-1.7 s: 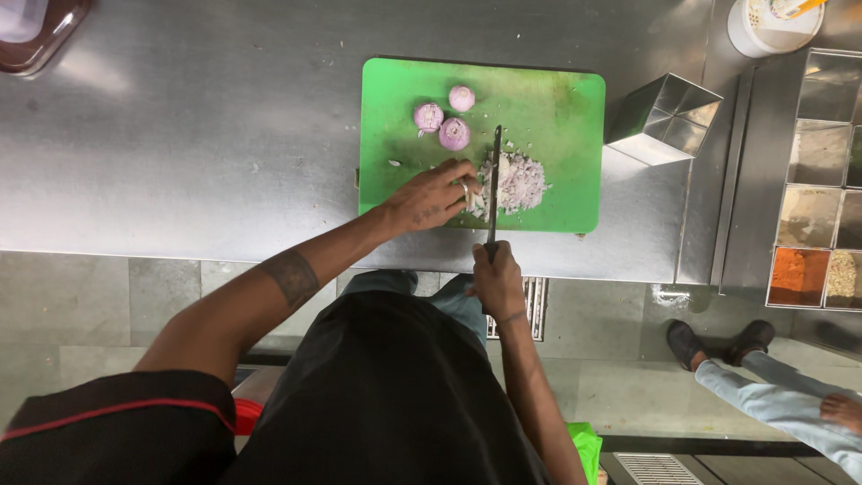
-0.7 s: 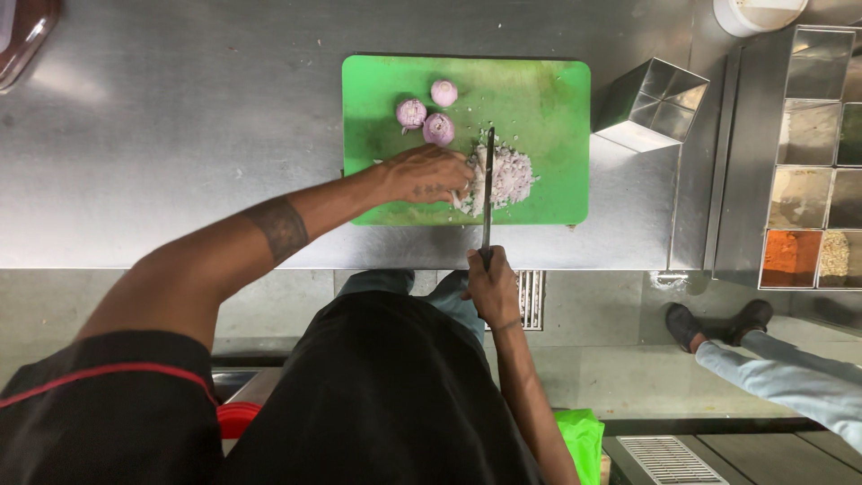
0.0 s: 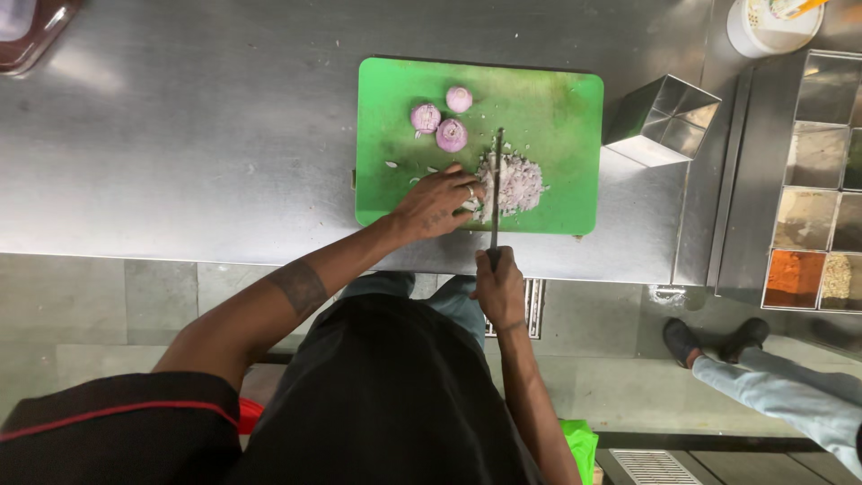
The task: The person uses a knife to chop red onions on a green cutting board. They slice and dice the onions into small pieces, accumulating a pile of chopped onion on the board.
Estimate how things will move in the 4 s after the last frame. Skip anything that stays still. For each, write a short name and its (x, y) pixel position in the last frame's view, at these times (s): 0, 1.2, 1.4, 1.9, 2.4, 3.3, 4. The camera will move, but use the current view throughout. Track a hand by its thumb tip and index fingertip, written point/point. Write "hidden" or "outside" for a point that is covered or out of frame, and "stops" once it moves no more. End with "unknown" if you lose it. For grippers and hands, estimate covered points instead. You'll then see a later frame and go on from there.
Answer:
kitchen knife with black handle: (496, 206) (478, 216) (483, 214) (477, 212) stops
left hand: (468, 215)/(478, 196) (467, 206)/(465, 199) (464, 204)/(464, 196) (465, 207)/(468, 196) (466, 209)/(468, 197) (461, 206)/(463, 195) (455, 200)/(457, 193)
right hand: (478, 252)/(486, 258) (475, 264)/(484, 266) (469, 266)/(478, 261) (467, 255)/(490, 256) (464, 256)/(489, 255) (460, 256)/(480, 253) (451, 258)/(471, 252)

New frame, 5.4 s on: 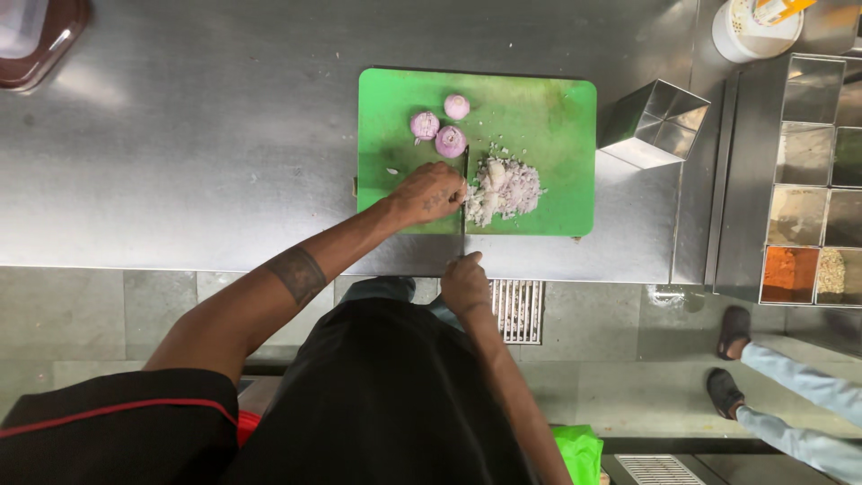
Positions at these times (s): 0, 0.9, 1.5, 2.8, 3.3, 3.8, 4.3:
pale onion half: (494, 171) (502, 163) (507, 158) (448, 164) (416, 175) (379, 149) (401, 165)
left hand: (454, 203)/(455, 202) (483, 174)/(487, 170) (504, 179)/(504, 152) (459, 171)/(448, 159) (423, 175)/(415, 164) (394, 147)/(380, 137) (424, 162)/(413, 156)
right hand: (456, 258)/(476, 253) (461, 266)/(472, 272) (471, 269)/(483, 273) (496, 261)/(501, 262) (480, 254)/(482, 249) (452, 239)/(450, 239) (459, 250)/(455, 249)

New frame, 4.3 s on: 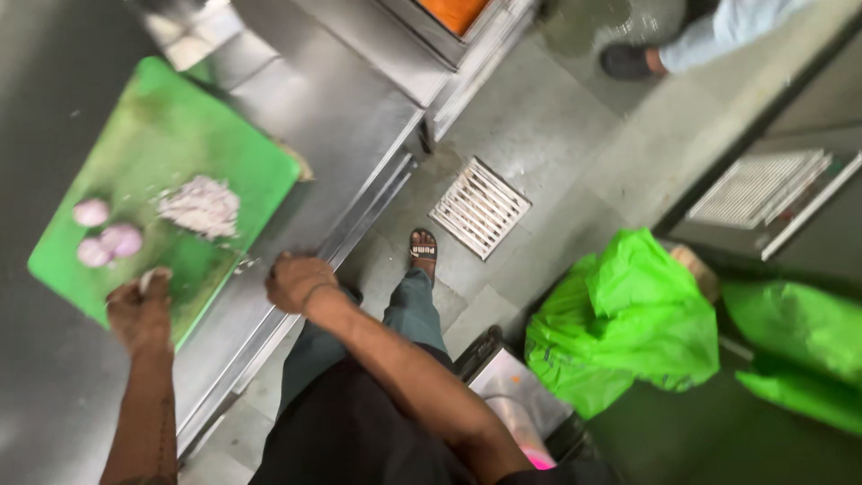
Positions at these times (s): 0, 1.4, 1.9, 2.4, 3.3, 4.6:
kitchen knife with black handle: (234, 252) (277, 221) (277, 218) (293, 212) (296, 207) (289, 214)
pale onion half: (155, 279) (219, 250) (235, 234) (240, 221) (248, 223) (227, 227)
left hand: (164, 257)/(153, 263) (238, 262)/(209, 245) (251, 247)/(225, 225) (255, 236)/(233, 210) (257, 233)/(243, 218) (243, 236)/(229, 220)
right hand: (272, 277)/(282, 275) (310, 256)/(320, 248) (305, 246)/(329, 242) (326, 256)/(338, 239) (327, 247)/(340, 236) (315, 248)/(335, 229)

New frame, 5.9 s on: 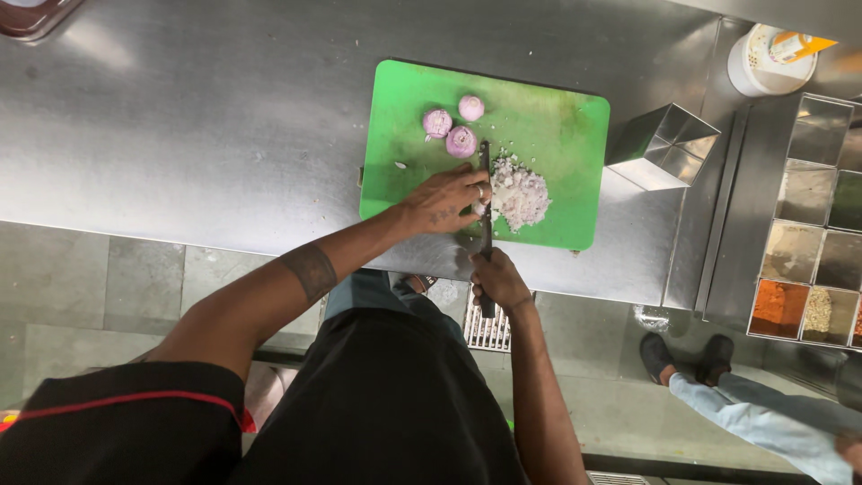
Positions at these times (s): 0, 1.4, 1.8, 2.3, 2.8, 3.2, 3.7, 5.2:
left hand: (473, 217)/(481, 200) (467, 218)/(467, 199) (462, 215)/(464, 195) (462, 213)/(473, 204) (460, 208)/(478, 185) (462, 214)/(468, 208) stops

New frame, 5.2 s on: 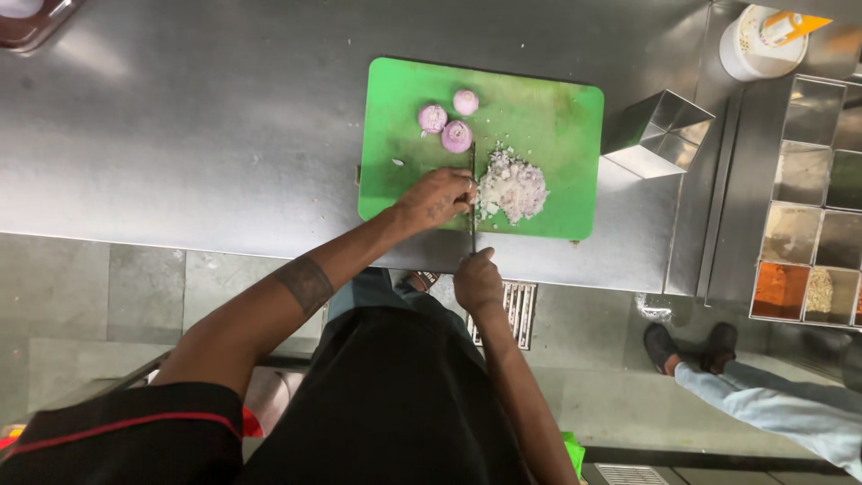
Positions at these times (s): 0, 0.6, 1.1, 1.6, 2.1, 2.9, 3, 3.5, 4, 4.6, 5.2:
kitchen knife with black handle: (473, 217) (473, 217) (473, 218) (470, 218) (469, 219) (484, 211) (492, 207) (499, 186) (498, 197) (443, 224) (487, 217)
left hand: (469, 209)/(469, 198) (462, 204)/(466, 197) (465, 209)/(465, 199) (465, 205)/(467, 194) (459, 206)/(457, 200) (464, 202)/(469, 187) (469, 199)/(473, 182) (407, 185)/(408, 165) (432, 201)/(427, 166) (373, 213)/(368, 187) (399, 207)/(396, 187)
right hand: (472, 260)/(488, 260) (462, 257)/(489, 251) (460, 261)/(486, 258) (463, 254)/(489, 247) (459, 260)/(484, 253) (473, 249)/(482, 258) (475, 247)/(485, 257) (478, 234)/(488, 244) (483, 234)/(495, 241) (463, 271)/(469, 277) (493, 257)/(504, 260)

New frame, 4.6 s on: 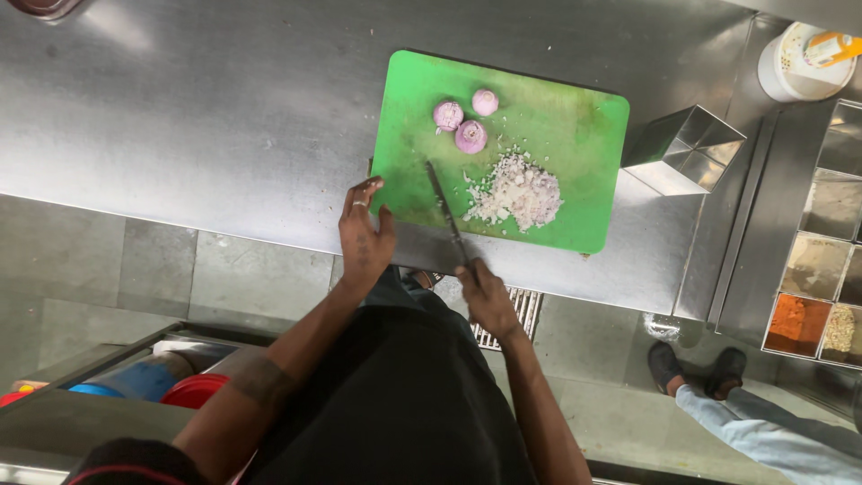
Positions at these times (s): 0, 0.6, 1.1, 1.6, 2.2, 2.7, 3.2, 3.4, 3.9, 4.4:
kitchen knife with black handle: (451, 224) (497, 220) (480, 217) (517, 232) (480, 210) (482, 215) (467, 221) (478, 221) (491, 212) (490, 224)
peeled red onion: (470, 136) (470, 136) (470, 136) (473, 137) (465, 163) (466, 165) (464, 165) (460, 165) (452, 175) (464, 202)
left hand: (382, 207)/(378, 181) (407, 204)/(406, 184) (411, 204)/(409, 186) (458, 159)/(476, 128) (464, 180)/(461, 156) (464, 179)/(461, 156) (462, 180)/(459, 154) (461, 184)/(458, 154) (456, 194)/(451, 159) (460, 215)/(467, 192)
right hand: (467, 274)/(473, 280) (500, 262)/(510, 266) (486, 268)/(497, 271) (511, 276)/(516, 286) (476, 256)/(487, 262) (478, 260)/(491, 266) (463, 253)/(481, 254) (467, 258)/(470, 263) (488, 248)/(496, 259) (484, 266)/(496, 274)

